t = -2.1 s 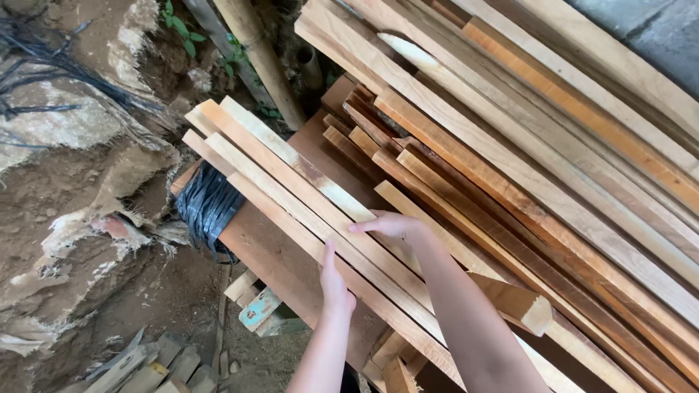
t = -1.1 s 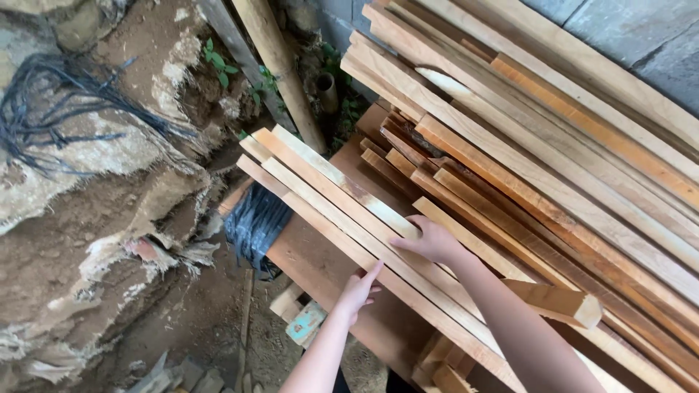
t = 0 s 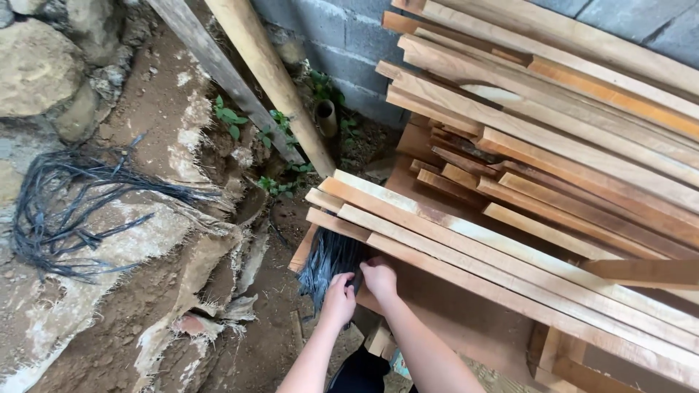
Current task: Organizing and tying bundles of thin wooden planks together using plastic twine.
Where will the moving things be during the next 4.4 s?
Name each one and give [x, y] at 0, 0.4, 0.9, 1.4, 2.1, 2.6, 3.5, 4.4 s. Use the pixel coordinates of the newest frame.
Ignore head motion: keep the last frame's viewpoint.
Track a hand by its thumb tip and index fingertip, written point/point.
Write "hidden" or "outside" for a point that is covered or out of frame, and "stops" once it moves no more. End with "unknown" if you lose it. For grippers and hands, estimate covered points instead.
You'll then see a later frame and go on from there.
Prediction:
bundle of pale thin wooden planks: [557, 297] [557, 297] [557, 297] [557, 297] [562, 284] [590, 313] stops
strand of black plastic twine: hidden [352, 280] [407, 306] [588, 310] [576, 301] [576, 311] [555, 293] [548, 295]
left hand: [352, 288]/[355, 277] [350, 292]/[351, 278] [360, 287]/[355, 275] [450, 287]/[456, 288] [472, 280]/[481, 275] [490, 306]/[497, 309] [536, 330]/[532, 331] [538, 340]/[532, 336]
right hand: [360, 262]/[368, 265] [360, 261]/[367, 264] [464, 282]/[463, 289] [538, 227]/[525, 220] [513, 219]/[511, 232] [513, 234]/[512, 239] [562, 261]/[549, 253] [560, 266]/[553, 260]

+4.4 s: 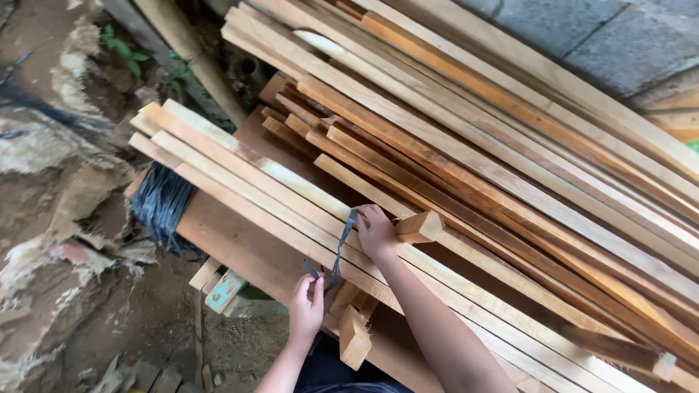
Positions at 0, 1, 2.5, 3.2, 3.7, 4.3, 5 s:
strand of black plastic twine: [342, 242] [364, 204] [356, 229] [352, 233] [351, 233] [357, 233] [359, 233]
left hand: [321, 282]/[321, 280] [351, 259]/[351, 253] [367, 217]/[361, 220] [363, 226]/[361, 231] [356, 221]/[354, 222] [353, 241]/[348, 253] [369, 220]/[356, 239]
right hand: [358, 216]/[355, 210] [364, 211]/[358, 208] [371, 207]/[365, 213] [368, 225]/[364, 226] [361, 224]/[360, 213] [367, 219]/[365, 230] [366, 215]/[368, 229]

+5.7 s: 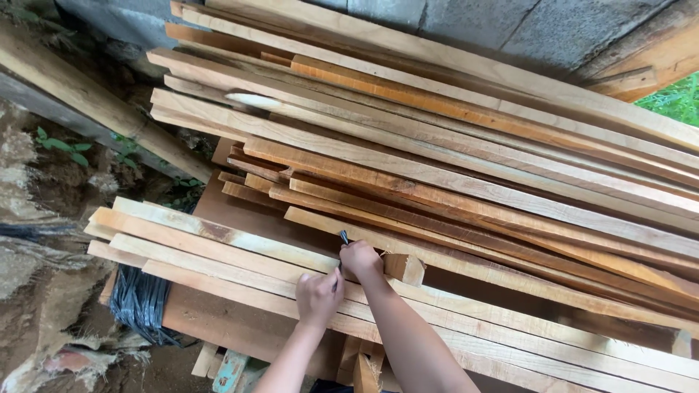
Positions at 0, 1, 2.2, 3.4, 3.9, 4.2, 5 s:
left hand: [336, 269]/[332, 298] [339, 274]/[340, 299] [332, 286]/[329, 305] [339, 276]/[345, 286] [341, 280]/[342, 297] stops

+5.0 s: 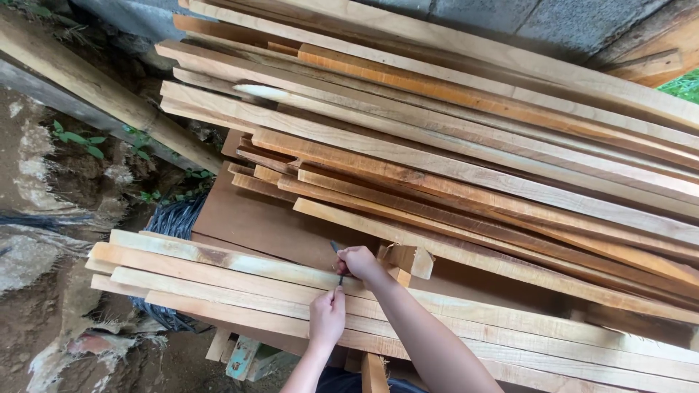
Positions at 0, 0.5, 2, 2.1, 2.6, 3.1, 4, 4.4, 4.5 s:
left hand: [340, 291]/[343, 304] [338, 291]/[339, 307] [326, 269]/[327, 252] [328, 268]/[328, 267] [331, 261]/[326, 261] [327, 265]/[327, 267] [331, 259]/[332, 261] [319, 258]/[320, 261] [324, 257]/[323, 260]
right hand: [342, 252]/[337, 264] [340, 257]/[334, 262] [333, 256]/[333, 267] [332, 257]/[332, 265] [330, 255]/[332, 260] [335, 268]/[331, 259] [338, 269]/[342, 262] [346, 281]/[356, 280] [347, 288]/[358, 289]

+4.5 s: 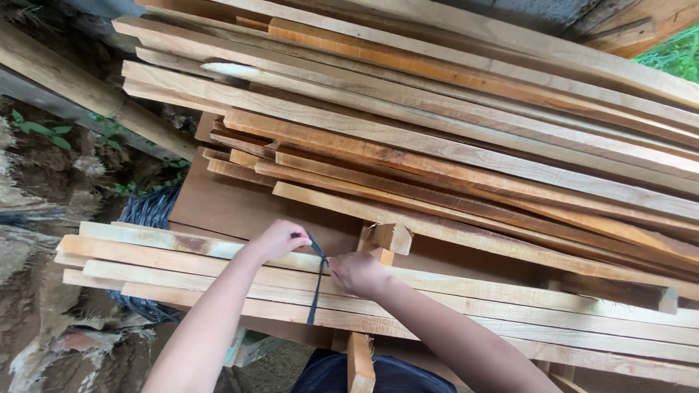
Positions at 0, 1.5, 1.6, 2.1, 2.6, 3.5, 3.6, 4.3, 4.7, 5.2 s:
strand of black plastic twine: [322, 261] [325, 269] [325, 268] [315, 259] [315, 259] [315, 259] [315, 259] [315, 259] [312, 252] [328, 243]
left hand: [306, 245]/[306, 248] [327, 255]/[322, 257] [327, 255]/[321, 257] [276, 295]/[227, 297] [266, 291]/[288, 284] [270, 287]/[295, 278] [270, 287]/[294, 278] [274, 289]/[295, 283] [275, 288]/[233, 289] [329, 238]/[327, 240]
right hand: [332, 274]/[343, 274] [322, 223]/[317, 230] [321, 223]/[316, 229] [305, 276]/[315, 250] [302, 282]/[329, 262] [290, 258]/[332, 254] [288, 258]/[329, 257] [288, 274]/[332, 265] [309, 241]/[311, 237] [330, 214]/[322, 226]

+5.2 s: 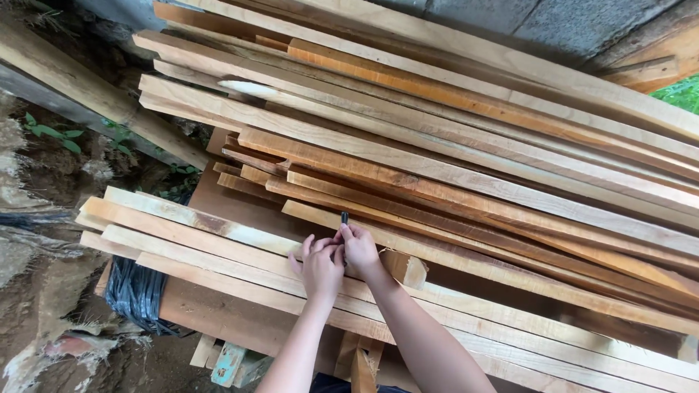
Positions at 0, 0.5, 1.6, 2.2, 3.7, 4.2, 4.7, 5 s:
bundle of pale thin wooden planks: [368, 307] [368, 307] [366, 298] [366, 305] [368, 311] [353, 295] stops
strand of black plastic twine: [343, 253] [346, 253] [330, 267] stops
left hand: [345, 247]/[342, 250] [346, 246]/[342, 249] [308, 287]/[323, 284] [300, 292]/[313, 284] [359, 338]/[335, 306] [239, 342]/[243, 330] [174, 318]/[165, 297] [176, 324]/[165, 300]
right hand: [345, 225]/[337, 237] [349, 220]/[341, 233] [306, 270]/[341, 265] [307, 278]/[343, 263] [356, 340]/[379, 293] [250, 307]/[267, 283] [191, 271]/[206, 272] [188, 275]/[198, 274]

